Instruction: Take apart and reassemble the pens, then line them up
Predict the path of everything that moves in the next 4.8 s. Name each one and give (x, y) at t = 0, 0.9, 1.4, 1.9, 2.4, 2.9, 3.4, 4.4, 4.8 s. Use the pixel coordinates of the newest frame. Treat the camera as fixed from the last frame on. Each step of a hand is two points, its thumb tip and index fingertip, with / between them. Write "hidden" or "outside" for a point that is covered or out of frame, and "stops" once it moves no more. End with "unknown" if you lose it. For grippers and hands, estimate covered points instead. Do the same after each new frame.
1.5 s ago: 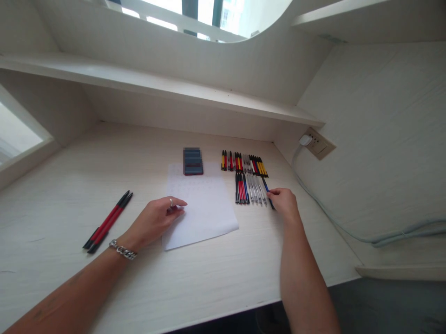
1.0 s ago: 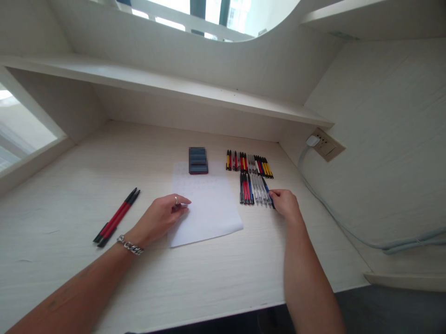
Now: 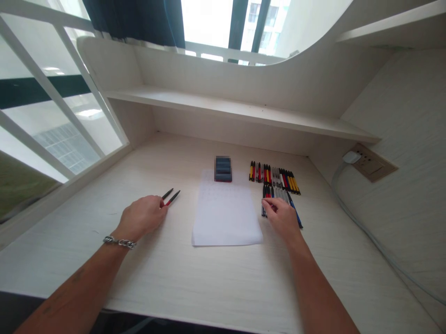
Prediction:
red pen with black ends: (165, 206) (221, 206) stops
black pen tip section: (174, 197) (233, 207) (233, 206) (234, 207) (230, 206) (233, 206) (231, 208) (235, 207) (237, 207)
left hand: (169, 205)/(163, 211) (221, 208)/(223, 208) (212, 214)/(214, 203) (214, 215)/(215, 204) (215, 209)/(218, 207) (216, 208)/(216, 213) (217, 209)/(217, 214) (217, 208)/(215, 215) (215, 209)/(217, 212)
right hand: (265, 201)/(262, 201) (242, 200)/(240, 202) (239, 203)/(237, 201) (233, 209)/(231, 206) (233, 204)/(229, 208) (229, 210)/(228, 203) (232, 206)/(230, 209) (231, 207)/(229, 206) (233, 210)/(231, 206)

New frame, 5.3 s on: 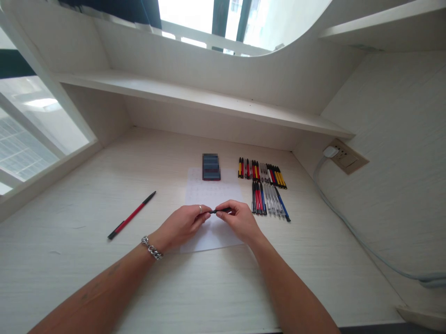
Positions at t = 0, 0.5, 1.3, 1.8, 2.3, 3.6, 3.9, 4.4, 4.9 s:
red pen with black ends: (208, 212) (198, 211) (199, 212) (197, 212) (199, 213) (207, 221) (207, 220) (200, 213) (201, 213)
black pen tip section: (223, 211) (234, 204) (217, 202) stops
left hand: (209, 214)/(214, 215) (204, 210)/(205, 215) (205, 211)/(206, 215) (203, 210)/(204, 214) (204, 213)/(206, 216) (206, 220)/(204, 222) (207, 220)/(205, 223) (200, 214)/(206, 213) (203, 215)/(208, 215)
right hand: (219, 213)/(216, 210) (230, 208)/(229, 202) (219, 206)/(215, 204) (224, 207)/(220, 206) (220, 208)/(216, 206) (208, 211)/(204, 222) (208, 215)/(204, 221) (222, 216)/(213, 215) (221, 214)/(214, 212)

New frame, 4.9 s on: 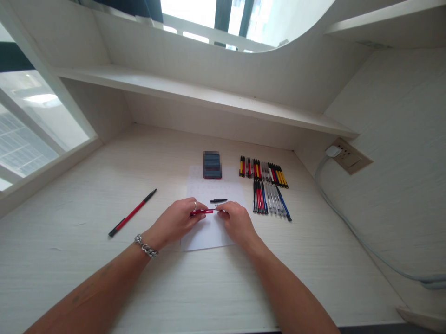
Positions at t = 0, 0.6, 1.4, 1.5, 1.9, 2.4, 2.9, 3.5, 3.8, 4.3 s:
red pen with black ends: (202, 212) (210, 215) (213, 221) (213, 221) (216, 217) (210, 208) (210, 211) (205, 205) (205, 204) (201, 200)
thin pen ink refill: (215, 209) (215, 209) (215, 209) (215, 209) (215, 209) (215, 209) (215, 209) (215, 209) (218, 211) (229, 197)
left hand: (204, 214)/(210, 213) (210, 220)/(212, 216) (202, 207)/(202, 209) (201, 206)/(202, 208) (211, 219)/(216, 215) (209, 213)/(210, 212) (208, 214)/(212, 214) (208, 210)/(210, 209) (206, 208)/(209, 209) (199, 204)/(204, 204)
right hand: (222, 212)/(215, 210) (223, 217)/(218, 215) (234, 216)/(230, 215) (230, 221)/(228, 219) (228, 216)/(224, 216) (223, 216)/(220, 216) (227, 207)/(222, 206) (233, 204)/(230, 203) (228, 211)/(227, 212) (242, 201)/(236, 200)

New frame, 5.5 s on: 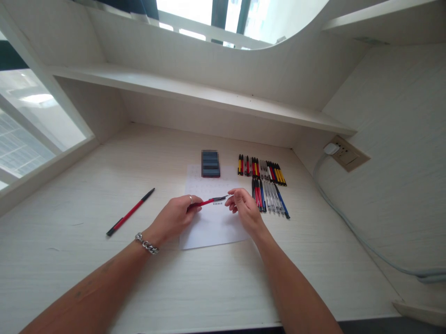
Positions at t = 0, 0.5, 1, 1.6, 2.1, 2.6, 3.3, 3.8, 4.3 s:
black pen tip section: (218, 199) (218, 199) (218, 199) (218, 199) (219, 199) (237, 195) (236, 197) (233, 198) (224, 204)
small metal spring: (217, 203) (221, 202) (231, 196) (224, 202) hidden hidden hidden hidden hidden
right hand: (232, 194)/(227, 195) (226, 201)/(223, 203) (239, 196)/(234, 197) (232, 201)/(225, 202) (222, 200)/(220, 197) (241, 196)/(237, 194) (240, 199)/(235, 197) (238, 200)/(232, 198) (230, 204)/(224, 205)

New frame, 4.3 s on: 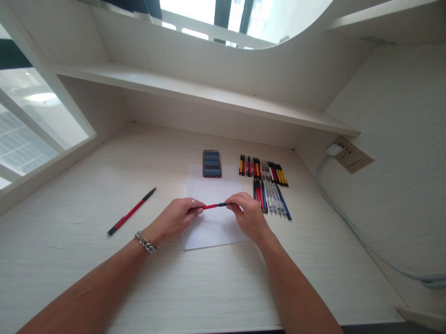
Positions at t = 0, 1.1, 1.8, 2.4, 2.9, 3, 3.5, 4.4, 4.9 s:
red pen with black ends: (209, 207) (210, 209) (210, 208) (210, 208) (211, 209) (212, 209) (255, 198) (255, 200) (229, 197)
black pen tip section: (226, 204) (224, 210) (222, 208) (227, 207) (223, 209) (227, 208) (245, 216) (242, 211) (212, 197)
left hand: (202, 209)/(208, 209) (203, 208)/(208, 209) (204, 208)/(208, 208) (204, 209)/(208, 209) (204, 211)/(208, 207) (205, 213)/(209, 205) (207, 213)/(203, 206) (205, 223)/(208, 218) (204, 224)/(206, 222)
right hand: (231, 204)/(226, 205) (227, 205)/(227, 216) (226, 207)/(225, 214) (225, 207)/(224, 211) (224, 203)/(225, 215) (219, 209)/(219, 206) (265, 182)/(250, 199) (264, 180)/(249, 193) (217, 193)/(218, 194)

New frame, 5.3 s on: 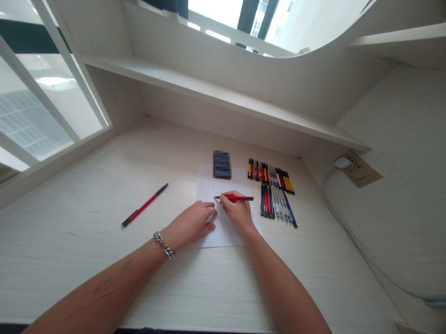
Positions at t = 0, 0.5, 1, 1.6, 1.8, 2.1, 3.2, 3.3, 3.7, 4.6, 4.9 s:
red pen with black ends: (234, 198) (241, 197) (239, 207) (232, 208) (231, 215) (237, 216) (300, 212) stops
red pen with black ends: (145, 205) (145, 205) (145, 205) (145, 205) (145, 205) (145, 205) (145, 205) (145, 205) (145, 205) (181, 194) (221, 213)
black pen tip section: (219, 198) (224, 195) (218, 209) (212, 208) (214, 208) (218, 208) hidden hidden hidden hidden hidden
left hand: (215, 224)/(216, 223) (215, 221)/(215, 218) (220, 212)/(221, 212) (214, 212)/(216, 211) (211, 210)/(214, 208) (215, 211)/(217, 202) (215, 210)/(212, 204) (214, 210)/(212, 204) (199, 197)/(197, 197) (184, 195)/(182, 196) (218, 214)/(220, 215)
right hand: (224, 197)/(222, 198) (230, 193)/(228, 195) (244, 193)/(236, 202) (243, 199)/(241, 211) (239, 217)/(233, 220) (243, 220)/(237, 222) (294, 211)/(293, 211) (294, 211)/(293, 211) (299, 205)/(298, 206) (262, 197)/(256, 195) (229, 214)/(223, 210)

